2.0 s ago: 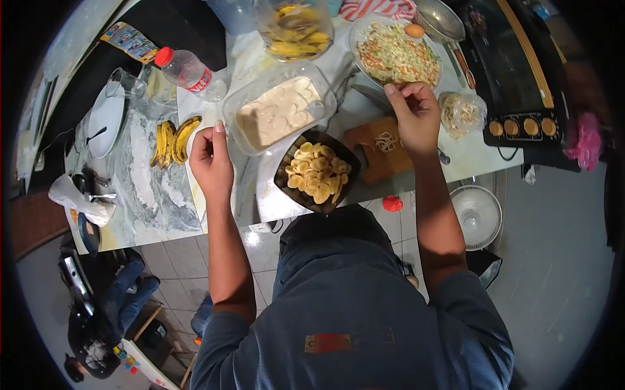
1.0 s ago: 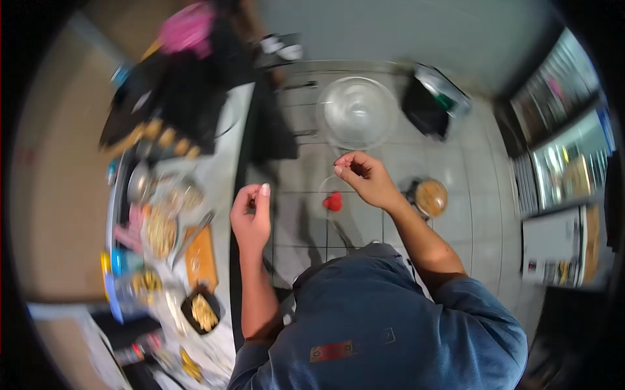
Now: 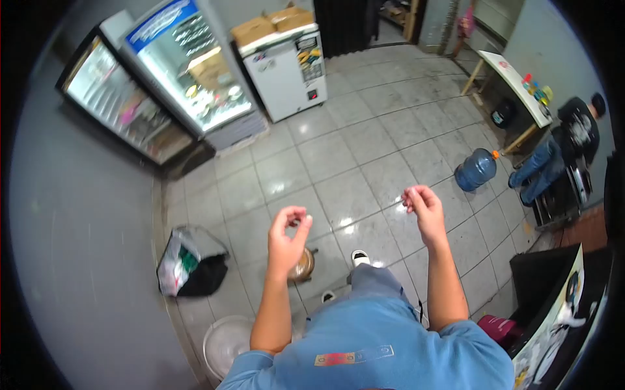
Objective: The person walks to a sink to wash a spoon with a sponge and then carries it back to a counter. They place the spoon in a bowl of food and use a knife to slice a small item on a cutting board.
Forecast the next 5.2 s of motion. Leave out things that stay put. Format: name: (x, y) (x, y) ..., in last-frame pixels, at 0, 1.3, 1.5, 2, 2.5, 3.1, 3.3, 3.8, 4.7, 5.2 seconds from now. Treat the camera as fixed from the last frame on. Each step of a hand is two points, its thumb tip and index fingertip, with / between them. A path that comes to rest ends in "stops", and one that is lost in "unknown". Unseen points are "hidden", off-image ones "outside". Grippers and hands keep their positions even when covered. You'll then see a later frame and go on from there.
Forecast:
left hand: (309, 218)/(302, 212) (410, 23)/(410, 22) (417, 21)/(417, 20) (428, 9)/(428, 10) (449, 8)/(449, 9) (468, 11)/(469, 12) (472, 13)/(473, 13) (488, 16)/(488, 16) (480, 9)/(479, 9) (469, 3)/(468, 4)
right hand: (411, 190)/(405, 193) (443, 38)/(443, 39) (449, 40)/(449, 41) (450, 18)/(453, 18) (464, 18)/(465, 19) (481, 19)/(482, 20) (485, 19)/(486, 20) (498, 25)/(499, 26) (493, 18)/(494, 19) (481, 10)/(480, 10)

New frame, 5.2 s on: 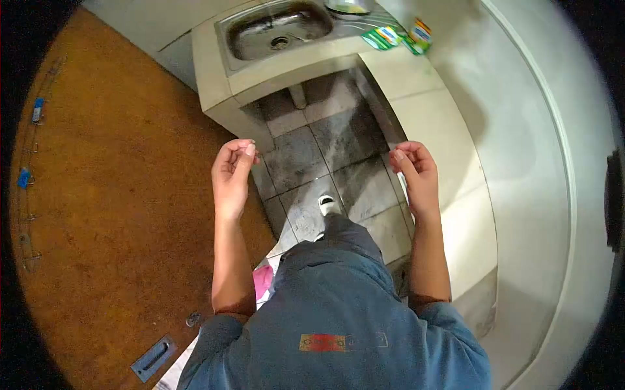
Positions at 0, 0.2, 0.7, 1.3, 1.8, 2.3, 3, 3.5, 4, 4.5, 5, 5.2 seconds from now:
left hand: (250, 148)/(251, 145) (220, 119)/(222, 117) (203, 56)/(205, 56) (204, 31)/(205, 32) (223, 18)/(224, 19) (224, 20)/(225, 22) (249, 21)/(247, 24) (278, 6)/(275, 13) (271, 7)/(269, 13) (245, 25)/(245, 27) (239, 30)/(239, 33) (238, 31)/(238, 34)
right hand: (396, 153)/(397, 148) (370, 70)/(370, 68) outside outside (272, 11)/(277, 14) (264, 17)/(267, 22) (278, 13)/(284, 15) (303, 21)/(310, 21) (306, 13)/(306, 16) (263, 13)/(264, 18) (259, 18)/(265, 22) (259, 19)/(266, 20)

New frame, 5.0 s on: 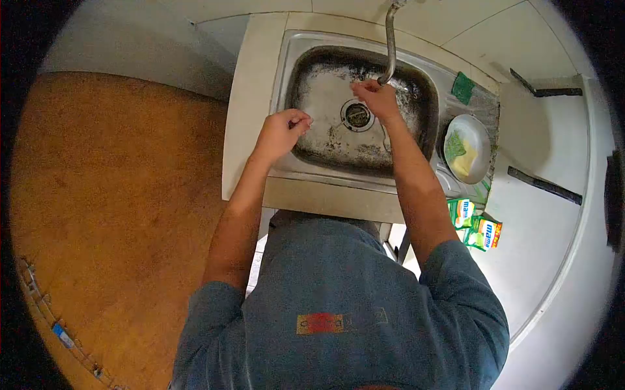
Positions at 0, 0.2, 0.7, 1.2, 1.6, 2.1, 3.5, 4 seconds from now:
left hand: (308, 122)/(306, 120) (305, 121)/(305, 119) (312, 114)/(311, 116) (374, 97)/(367, 94) (387, 91)/(377, 89) (391, 96)/(382, 93) (387, 93)/(383, 89) (388, 112)/(382, 110)
right hand: (353, 86)/(358, 93) (352, 89)/(360, 94) (360, 82)/(360, 85) (403, 137)/(404, 139) (409, 163)/(414, 156) (405, 179)/(412, 174) (413, 190)/(420, 186) (419, 184)/(425, 181)

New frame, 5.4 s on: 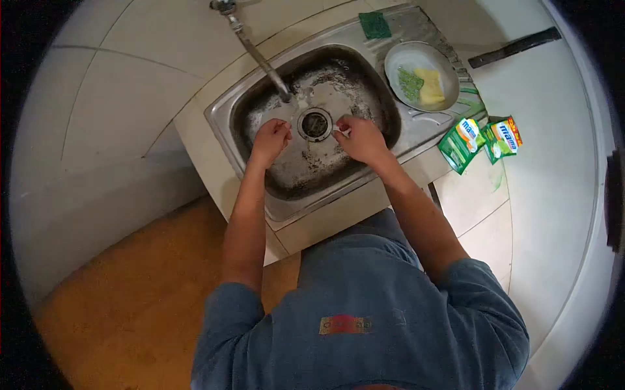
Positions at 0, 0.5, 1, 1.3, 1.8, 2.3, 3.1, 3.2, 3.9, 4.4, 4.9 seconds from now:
metal spoon: (334, 129) (292, 121) (294, 115) (296, 113) (300, 106) (290, 115) (291, 114) (287, 108) (281, 105) (307, 122) (304, 127)
light green scouring sponge: (410, 84) (410, 84) (410, 84) (410, 84) (410, 84) (410, 84) (410, 84) (410, 84) (405, 77) (353, 92) (319, 113)
left hand: (288, 125)/(289, 129) (281, 131)/(284, 133) (282, 137)/(283, 136) (283, 131)/(286, 132) (287, 123)/(290, 126) (277, 134)/(271, 127) (289, 139)/(286, 134) (287, 129)/(284, 126) (291, 118)/(291, 117) (296, 147)/(301, 147) (291, 149)/(290, 142)
right hand: (335, 134)/(341, 126) (291, 107)/(307, 103) (305, 94)/(311, 94) (300, 100)/(307, 93) (294, 101)/(305, 89) (291, 103)/(292, 103) (311, 102)/(311, 102) (328, 102)/(331, 98) (403, 83)/(406, 74) (358, 92)/(362, 78) (306, 112)/(317, 110)

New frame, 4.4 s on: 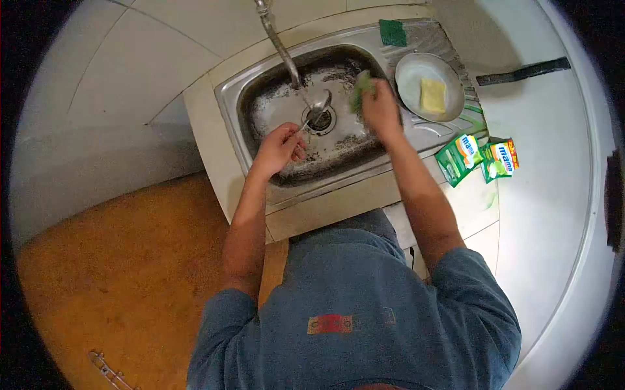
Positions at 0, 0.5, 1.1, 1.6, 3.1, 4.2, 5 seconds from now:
metal spoon: (312, 114) (304, 122) (307, 122) (306, 123) (309, 119) (313, 107) (279, 118)
light green scouring sponge: (361, 91) (325, 106) (318, 110) hidden (323, 106) (382, 80) (410, 89)
left hand: (298, 134)/(303, 135) (293, 136)/(293, 129) (292, 134)/(294, 127) (297, 135)/(295, 131) (294, 139)/(291, 134) (306, 128)/(310, 127) (267, 139)/(272, 138)
right hand: (366, 91)/(372, 79) (313, 102)/(324, 103) (319, 94)/(316, 105) (310, 96)/(318, 107) (324, 89)/(321, 99) (382, 63)/(387, 72) (294, 90)/(296, 91)

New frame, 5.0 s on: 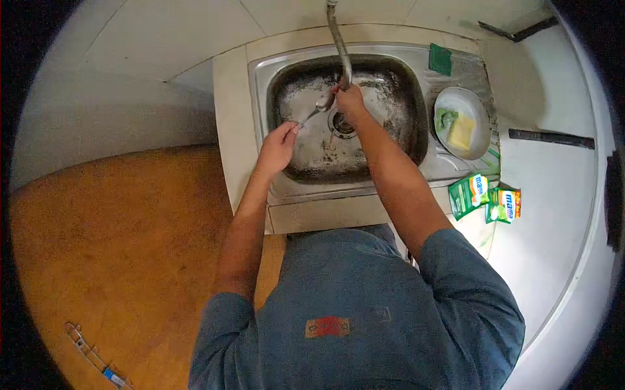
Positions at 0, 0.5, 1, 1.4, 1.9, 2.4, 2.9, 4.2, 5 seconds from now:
metal spoon: (313, 113) (331, 106) (317, 109) (306, 109) (344, 98) (345, 97) (317, 103) (319, 103) (365, 85)
left hand: (297, 131)/(300, 131) (317, 116)/(320, 109) (307, 124)/(305, 124) (293, 127)/(291, 126) (328, 113)/(327, 115) (333, 104)/(326, 111) (306, 116)/(302, 121) (308, 113)/(303, 118) (351, 91)/(347, 99)
right hand: (332, 87)/(332, 88) (350, 85)/(345, 89) (334, 90)/(333, 87) (332, 81)/(330, 80) (362, 86)/(360, 95) (356, 86)/(360, 94) (333, 71)/(329, 88) (329, 92)/(331, 101) (383, 92)/(381, 91)

